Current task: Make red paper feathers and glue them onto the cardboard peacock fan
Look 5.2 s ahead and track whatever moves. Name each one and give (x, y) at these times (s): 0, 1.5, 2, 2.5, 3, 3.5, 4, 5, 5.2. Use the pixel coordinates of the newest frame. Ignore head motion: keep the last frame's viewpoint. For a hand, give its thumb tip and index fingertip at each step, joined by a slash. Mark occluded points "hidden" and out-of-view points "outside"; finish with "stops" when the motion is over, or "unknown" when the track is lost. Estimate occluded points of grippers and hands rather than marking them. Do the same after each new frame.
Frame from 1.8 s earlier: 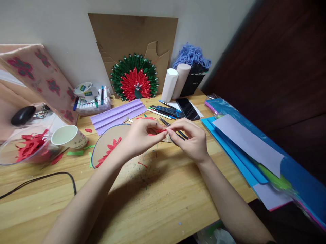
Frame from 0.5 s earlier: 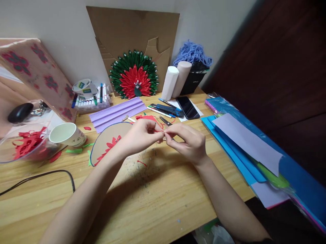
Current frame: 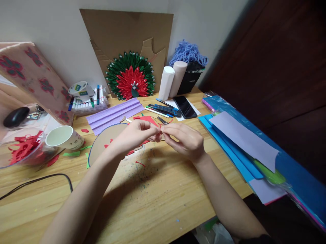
left hand: (161, 131)/(162, 138) (156, 130)/(158, 134) (161, 127)/(158, 128) (161, 124)/(158, 125) (162, 120)/(160, 127) (163, 120)/(159, 125) (162, 117)/(161, 124) (160, 123)/(160, 123) (160, 125)/(159, 124)
right hand: (166, 135)/(159, 133) (162, 130)/(163, 131) (165, 129)/(163, 129) (164, 129)/(162, 127) (168, 128)/(165, 129) (167, 129)/(166, 128) (167, 129)/(166, 127) (165, 131)/(163, 128) (166, 132)/(163, 128)

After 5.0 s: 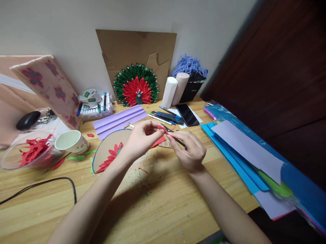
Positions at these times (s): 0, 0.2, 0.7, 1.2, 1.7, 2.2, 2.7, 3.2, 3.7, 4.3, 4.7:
left hand: (165, 131)/(165, 131) (165, 132)/(164, 131) (162, 131)/(161, 134) (163, 126)/(161, 129) (168, 130)/(163, 131) (162, 123)/(159, 127) (160, 131)/(161, 127) (159, 133)/(160, 131) (159, 131)/(160, 129) (157, 129)/(160, 128) (157, 127)/(162, 128)

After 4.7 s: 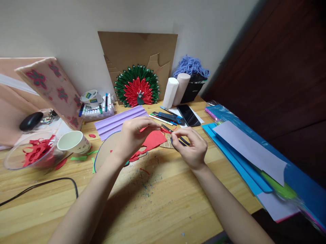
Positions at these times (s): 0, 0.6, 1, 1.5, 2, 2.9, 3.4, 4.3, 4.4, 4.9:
small red paper feather: (166, 131) (166, 131) (165, 130) (163, 131) (167, 133) (166, 133) (167, 133) (165, 135) (161, 138) (98, 167)
left hand: (159, 127)/(164, 129) (165, 127)/(163, 128) (162, 126)/(159, 126) (165, 132)/(161, 124) (164, 134)/(166, 132) (164, 133)/(165, 131) (163, 130)/(166, 132) (169, 134)/(166, 133) (162, 137)/(160, 137) (95, 164)/(99, 162)
right hand: (174, 135)/(173, 136) (173, 137)/(172, 137) (172, 138)/(171, 137) (172, 137)/(171, 137) (173, 136)/(172, 136) (171, 137)/(170, 138) (172, 136)/(171, 136) (169, 140)/(166, 139) (165, 141)/(163, 141) (148, 156)/(146, 156)

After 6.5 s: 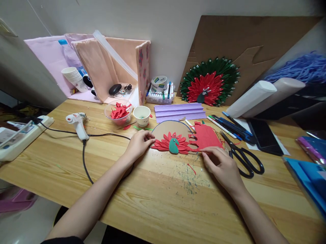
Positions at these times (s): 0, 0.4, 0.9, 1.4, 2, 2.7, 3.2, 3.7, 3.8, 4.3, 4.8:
cut red paper sheet: (206, 136) (206, 136) (206, 136) (206, 136) (206, 136) (211, 128) (215, 134) stops
left hand: (155, 139)/(154, 139) (156, 139)/(155, 140) (153, 135)/(153, 138) (155, 138)/(154, 140) (155, 137)/(153, 140) (152, 132)/(151, 136) (149, 133)/(150, 133) (150, 134)/(151, 136) (150, 135)/(151, 136) (157, 142)/(157, 143) (156, 142)/(155, 144)
right hand: (203, 154)/(201, 153) (204, 155)/(201, 153) (193, 160)/(188, 155) (167, 153)/(161, 145) (186, 142)/(179, 136) (209, 137)/(211, 126) (195, 144)/(191, 139) (203, 144)/(198, 142) stops

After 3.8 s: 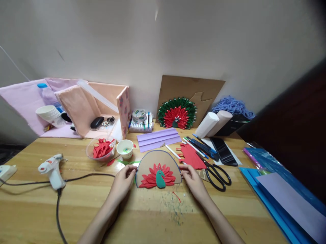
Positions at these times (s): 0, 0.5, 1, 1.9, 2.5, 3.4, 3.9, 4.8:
small red paper feather: hidden hidden hidden (143, 177) (143, 177) (144, 178) (83, 196) (51, 202)
white hot glue gun: (52, 169) (52, 169) (52, 169) (52, 169) (52, 169) (52, 169) (52, 169) (79, 184)
left hand: (136, 171)/(137, 170) (143, 177)/(143, 177) (142, 176)/(142, 178) (142, 177)/(139, 176) (140, 173)/(143, 174) (142, 173)/(144, 174) (75, 199)/(76, 196) (38, 227)/(51, 218)
right hand: (182, 171)/(179, 169) (181, 172)/(180, 170) (182, 173)/(180, 170) (182, 173)/(179, 171) (181, 174)/(179, 173) (182, 173)/(179, 172) (124, 191)/(122, 188) (73, 202)/(78, 198)

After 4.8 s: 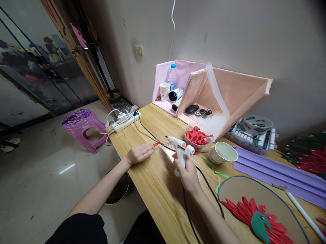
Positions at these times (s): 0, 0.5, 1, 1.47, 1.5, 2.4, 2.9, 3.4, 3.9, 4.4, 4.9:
small red paper feather: (156, 144) (158, 148) (159, 149) (158, 149) (158, 149) (158, 144) (242, 193) (238, 191) (242, 192) (242, 194) (242, 196)
white hot glue gun: (181, 149) (178, 159) (178, 159) (177, 159) (177, 159) (160, 129) (161, 127) stops
left hand: (149, 153)/(153, 154) (152, 156)/(154, 159) (153, 157)/(154, 159) (152, 156)/(154, 157) (152, 156)/(154, 157) (154, 144)/(144, 144) (243, 192)/(234, 183) (236, 186)/(235, 180) (242, 188)/(239, 184) (240, 189)/(239, 186) (238, 190)/(242, 192)
right hand: (176, 158)/(174, 156) (174, 168)/(173, 170) (173, 168)/(171, 167) (173, 168)/(172, 166) (174, 168)/(171, 166) (159, 135)/(159, 134) outside outside outside/(310, 234) (324, 239)/(308, 234) (324, 238)/(308, 234)

